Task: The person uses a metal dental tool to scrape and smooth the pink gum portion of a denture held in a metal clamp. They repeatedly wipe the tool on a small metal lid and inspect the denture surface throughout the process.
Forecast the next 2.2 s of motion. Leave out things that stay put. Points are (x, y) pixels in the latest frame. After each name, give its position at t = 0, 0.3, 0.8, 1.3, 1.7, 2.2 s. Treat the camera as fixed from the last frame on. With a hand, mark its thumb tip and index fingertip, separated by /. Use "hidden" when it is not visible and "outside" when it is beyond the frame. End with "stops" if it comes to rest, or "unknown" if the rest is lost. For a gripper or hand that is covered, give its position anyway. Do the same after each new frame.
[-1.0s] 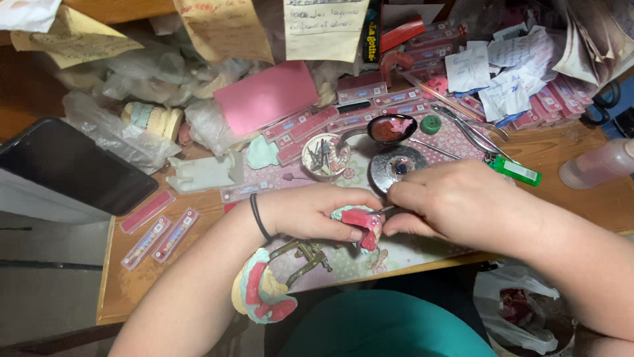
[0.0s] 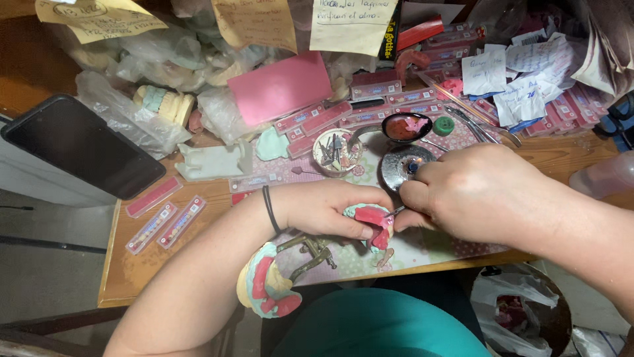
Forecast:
metal dental tool: (395, 212) (397, 213) (399, 213) (398, 214) (433, 204) (485, 191)
right hand: (394, 225)/(433, 198) (396, 229)/(431, 201) (397, 225)/(432, 206) (396, 230)/(423, 207) (396, 231)/(425, 216) (513, 182)/(530, 191)

